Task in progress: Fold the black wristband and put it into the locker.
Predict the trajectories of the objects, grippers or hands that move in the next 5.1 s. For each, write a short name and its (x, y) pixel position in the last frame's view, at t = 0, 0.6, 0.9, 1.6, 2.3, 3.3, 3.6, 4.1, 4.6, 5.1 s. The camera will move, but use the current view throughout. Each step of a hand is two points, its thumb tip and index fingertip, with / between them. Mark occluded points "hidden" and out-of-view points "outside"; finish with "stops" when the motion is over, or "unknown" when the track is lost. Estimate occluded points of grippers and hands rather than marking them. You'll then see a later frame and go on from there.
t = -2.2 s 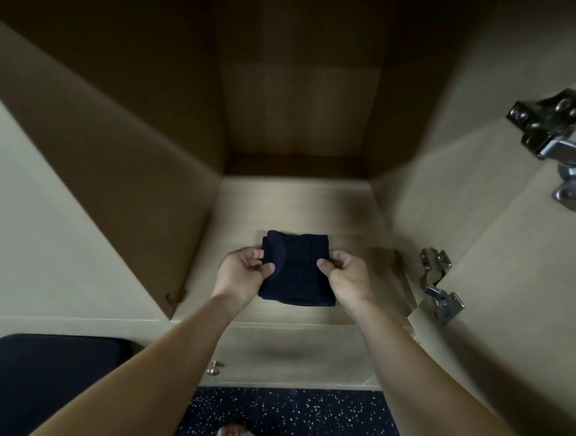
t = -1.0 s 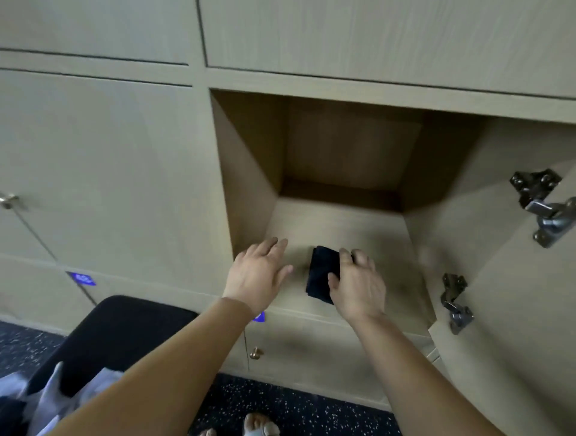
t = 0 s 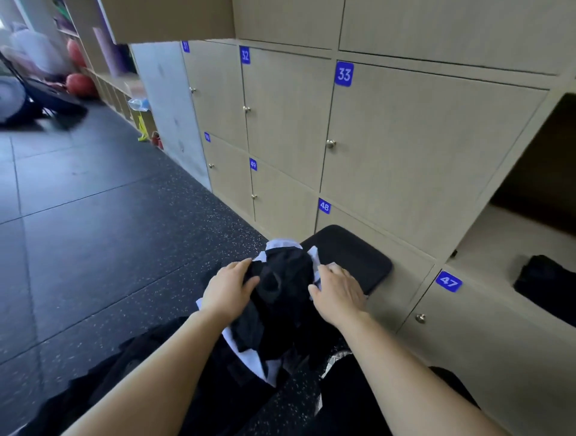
black wristband: (292, 288) (287, 278) (288, 268) (354, 184) (535, 44) (530, 123) (528, 152) outside outside (571, 305)
left hand: (256, 276)/(251, 257) (274, 258)/(265, 252) (272, 255)/(271, 249) (330, 164)/(324, 167) outside (494, 49)/(511, 79) (553, 92)/(548, 106) outside/(557, 163) outside (555, 274)/(565, 273)
right hand: (312, 282)/(320, 278) (300, 253)/(305, 252) (309, 250)/(309, 238) (387, 182)/(382, 175) (554, 66)/(541, 76) outside outside outside outside outside

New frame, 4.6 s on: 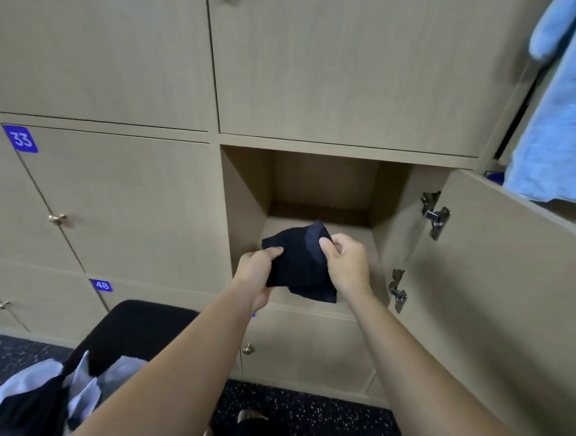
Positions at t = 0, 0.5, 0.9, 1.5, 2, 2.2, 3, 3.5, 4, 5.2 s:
black wristband: (298, 257) (316, 289) (316, 268) (314, 275) stops
left hand: (282, 250)/(280, 250) (296, 274)/(302, 270) (300, 254)/(301, 253) (296, 259)/(291, 251) (311, 267)/(309, 252) (314, 270)/(308, 257) (240, 280)/(234, 256) (20, 434)/(12, 421) outside outside
right hand: (324, 239)/(324, 253) (334, 284)/(339, 299) (332, 265)/(334, 270) (328, 267)/(328, 268) (315, 266)/(322, 252) (314, 273)/(324, 258) (272, 264)/(281, 241) (87, 388)/(101, 353) (21, 418)/(46, 404) outside

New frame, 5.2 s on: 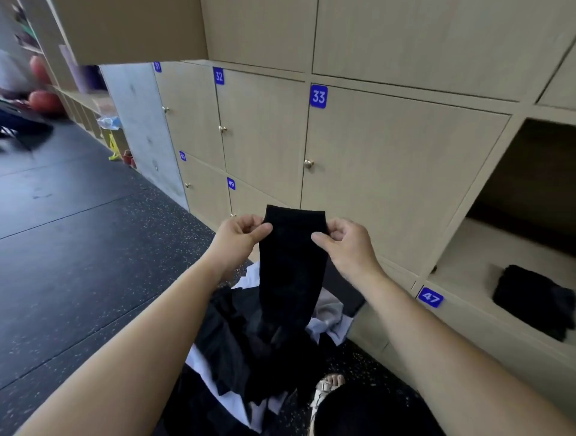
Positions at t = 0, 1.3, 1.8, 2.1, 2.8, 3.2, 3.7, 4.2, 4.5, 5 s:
black wristband: (292, 268) (486, 170) (490, 160) (486, 165) (538, 167) (564, 231) (530, 320) (545, 286) (539, 291) (519, 295)
left hand: (270, 228)/(266, 236) (460, 138)/(446, 142) (466, 120)/(463, 128) (467, 117)/(436, 115) (566, 105)/(555, 122) (529, 182)/(523, 203) (503, 288)/(511, 305) (522, 261)/(518, 272) (514, 269)/(522, 275) (533, 271)/(528, 251)
right hand: (313, 236)/(317, 236) (533, 115)/(518, 118) (546, 107)/(567, 126) (543, 94)/outside outside/(542, 184) outside outside outside (572, 290)/(574, 298) (560, 286)/(575, 276)

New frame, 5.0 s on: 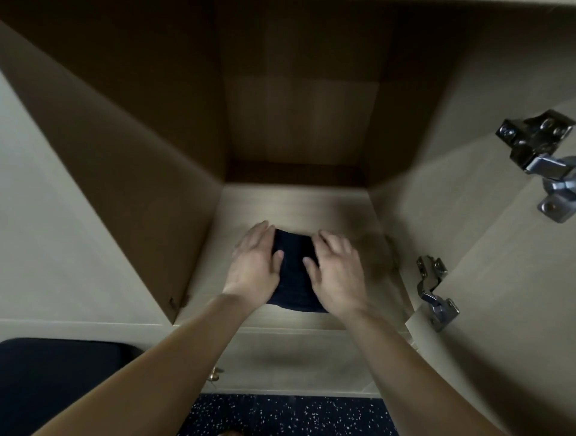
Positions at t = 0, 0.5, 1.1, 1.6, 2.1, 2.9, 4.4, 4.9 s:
left hand: (278, 246)/(269, 220) (290, 262)/(279, 240) (106, 356)/(80, 277) unknown
right hand: (306, 253)/(317, 230) (297, 268)/(312, 243) (195, 311)/(229, 241) unknown

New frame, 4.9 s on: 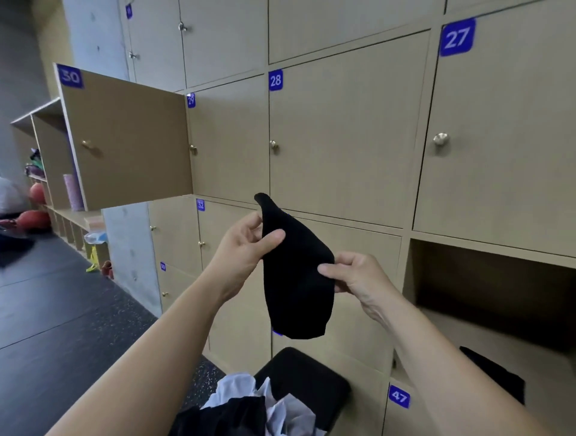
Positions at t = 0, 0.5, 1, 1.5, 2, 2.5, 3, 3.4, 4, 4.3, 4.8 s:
black wristband: (297, 272) (338, 259) (351, 266) (359, 310) (406, 342) (467, 363) (494, 397) (494, 364) (488, 377) (482, 380) (482, 380)
left hand: (285, 236)/(287, 222) (303, 235)/(308, 217) (310, 233)/(319, 229) (361, 276)/(349, 284) (393, 309)/(389, 323) (437, 334)/(441, 355) (466, 370)/(472, 379) (466, 344)/(468, 347) (461, 356)/(459, 349) (488, 366)/(483, 347) (479, 370)/(467, 351)
right hand: (319, 270)/(320, 269) (362, 211)/(350, 203) (388, 228)/(368, 218) (388, 262)/(366, 252) (421, 347)/(417, 342) (496, 346)/(491, 359) (525, 401)/(524, 400) (517, 365)/(520, 363) (516, 374)/(522, 375) (495, 369)/(504, 358) (487, 375)/(500, 366)

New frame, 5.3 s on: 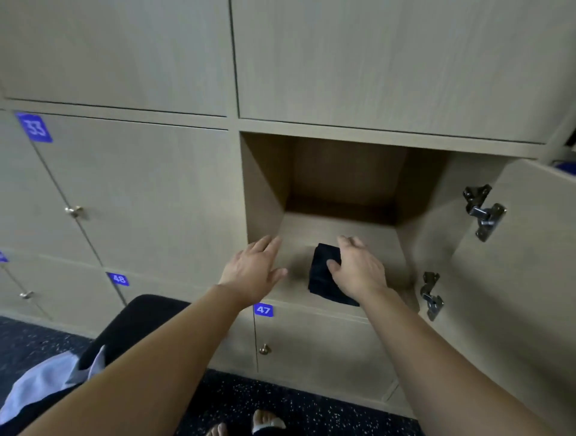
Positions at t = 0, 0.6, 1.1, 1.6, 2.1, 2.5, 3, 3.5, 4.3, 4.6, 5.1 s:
black wristband: hidden hidden outside outside outside outside outside outside (8, 254) outside (2, 242)
left hand: (286, 264)/(279, 230) (42, 419)/(25, 359) outside outside (5, 423)/outside outside outside outside outside outside outside
right hand: (329, 255)/(337, 236) (137, 370)/(157, 328) outside (45, 414)/(78, 382) (57, 393)/(67, 391) (2, 371)/(15, 368) outside outside/(8, 219) (89, 183)/(109, 198) (74, 156)/(111, 188) (92, 162)/(128, 185)

